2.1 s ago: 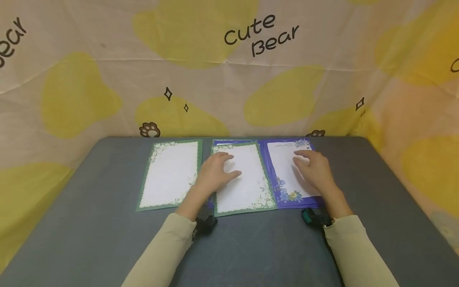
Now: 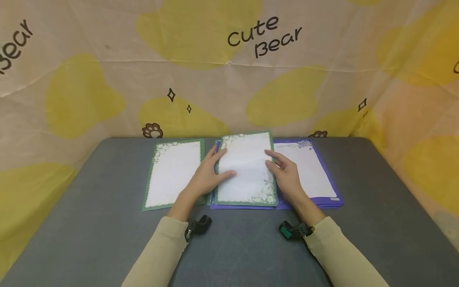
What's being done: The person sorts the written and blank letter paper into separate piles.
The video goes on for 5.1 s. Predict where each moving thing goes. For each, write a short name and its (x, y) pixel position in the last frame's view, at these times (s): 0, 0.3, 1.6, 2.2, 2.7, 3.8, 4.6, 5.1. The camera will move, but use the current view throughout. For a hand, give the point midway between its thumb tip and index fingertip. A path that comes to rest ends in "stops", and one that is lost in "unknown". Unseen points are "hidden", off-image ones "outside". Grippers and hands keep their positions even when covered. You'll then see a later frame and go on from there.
green-bordered letter paper: (246, 169) (246, 168) (190, 161) (176, 168) (178, 172) stops
purple-bordered letter paper: hidden hidden (242, 173) (242, 173) (242, 173) (242, 173) (242, 168) (248, 166)
left hand: (228, 159) (222, 154) (164, 151) (151, 159) (157, 167) (231, 174) (231, 170) (235, 162)
right hand: (263, 156) (263, 155) (211, 151) (198, 159) (198, 166) (249, 176) (258, 155) (261, 149)

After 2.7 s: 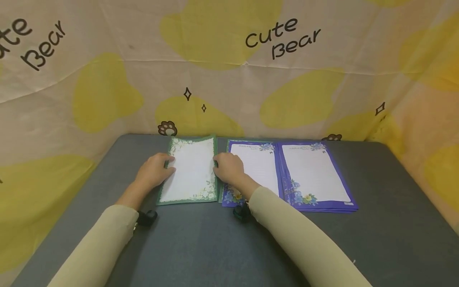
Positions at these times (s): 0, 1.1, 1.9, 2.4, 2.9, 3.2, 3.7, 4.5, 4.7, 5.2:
purple-bordered letter paper: (254, 171) (254, 171) (255, 168) (261, 166) (270, 158) (282, 155) (305, 160) (310, 173) stops
left hand: (171, 163) (244, 174) (244, 170) (248, 162) (246, 151) (255, 151) (277, 154) (285, 171) (284, 172) (251, 166)
right hand: (211, 164) (261, 176) (271, 155) (274, 150) (286, 145) (299, 143) (323, 145) (327, 162) (327, 164) (280, 163)

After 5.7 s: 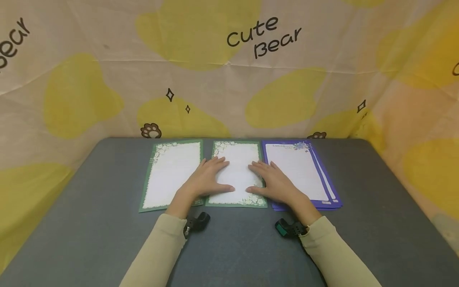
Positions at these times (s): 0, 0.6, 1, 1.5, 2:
green-bordered letter paper: (237, 172) (238, 171) (242, 171) (235, 172) (206, 163)
left hand: (229, 175) (228, 169) (219, 151) (213, 155) (184, 156)
right hand: (245, 178) (256, 156) (257, 155) (251, 157) (225, 154)

